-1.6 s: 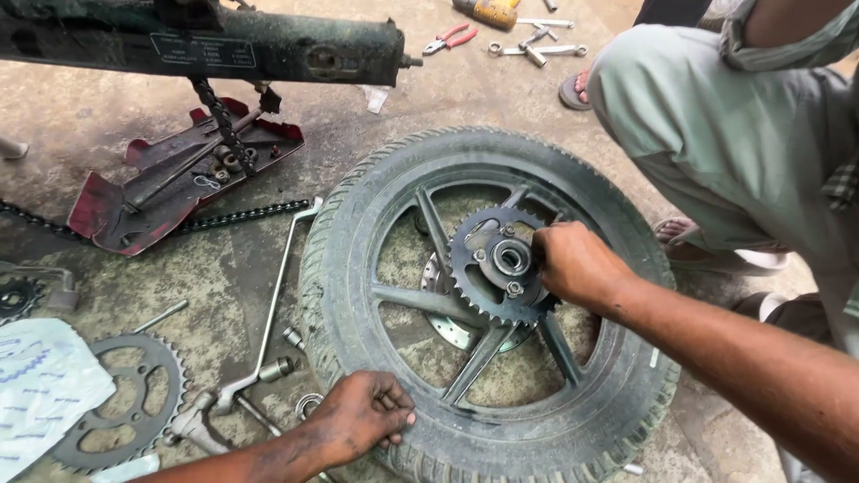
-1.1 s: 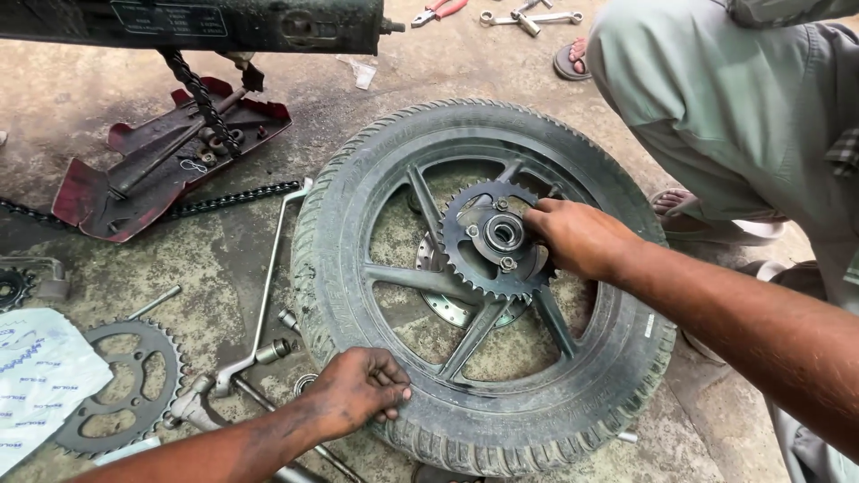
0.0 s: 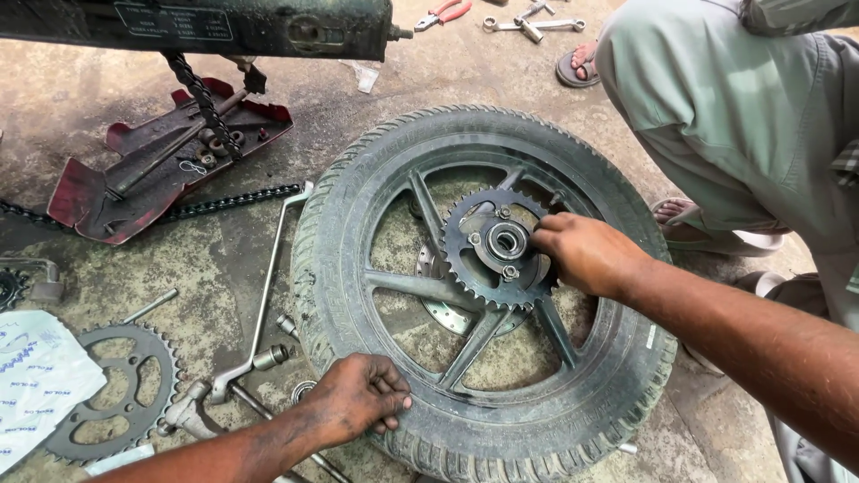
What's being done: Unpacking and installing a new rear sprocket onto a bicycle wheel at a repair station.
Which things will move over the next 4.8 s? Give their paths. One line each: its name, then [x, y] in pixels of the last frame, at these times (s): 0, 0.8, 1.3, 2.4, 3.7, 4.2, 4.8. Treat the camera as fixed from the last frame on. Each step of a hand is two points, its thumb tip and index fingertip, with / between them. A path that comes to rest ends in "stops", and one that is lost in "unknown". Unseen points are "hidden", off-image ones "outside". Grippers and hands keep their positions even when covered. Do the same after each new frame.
right hand: [563, 261]/[531, 240] [542, 263]/[530, 243] [548, 258]/[534, 239] [550, 255]/[537, 240] [554, 253]/[543, 236] [561, 248]/[553, 235] [561, 257]/[532, 232]

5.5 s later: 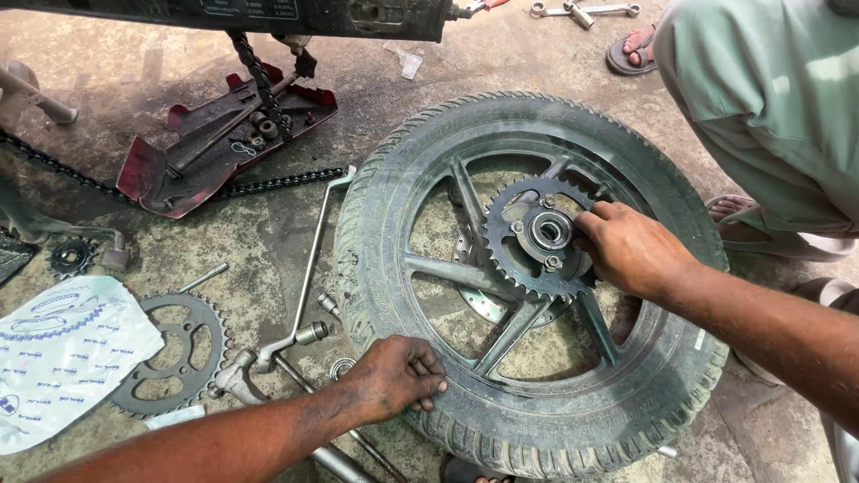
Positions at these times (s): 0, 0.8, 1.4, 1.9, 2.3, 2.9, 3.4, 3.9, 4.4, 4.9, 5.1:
right hand: [584, 249]/[578, 224] [595, 243]/[582, 230] [590, 245]/[577, 232] [588, 245]/[579, 233] [580, 245]/[586, 232] [582, 250]/[585, 224] [582, 250]/[596, 247] [590, 249]/[584, 232] [602, 257]/[574, 220] [594, 250]/[578, 225] [596, 248]/[580, 223]

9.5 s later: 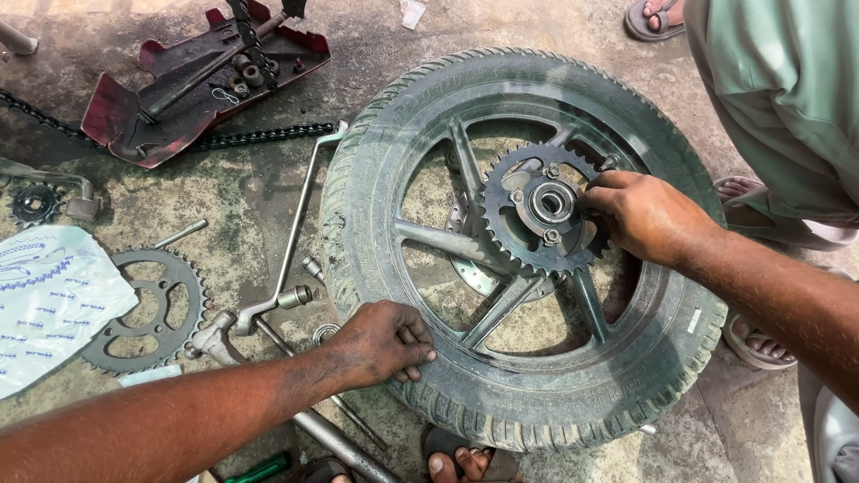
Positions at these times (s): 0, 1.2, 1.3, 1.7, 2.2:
right hand: [610, 224]/[579, 200] [574, 201]/[589, 209] [582, 198]/[602, 208] [584, 203]/[601, 193] [579, 208]/[599, 210]

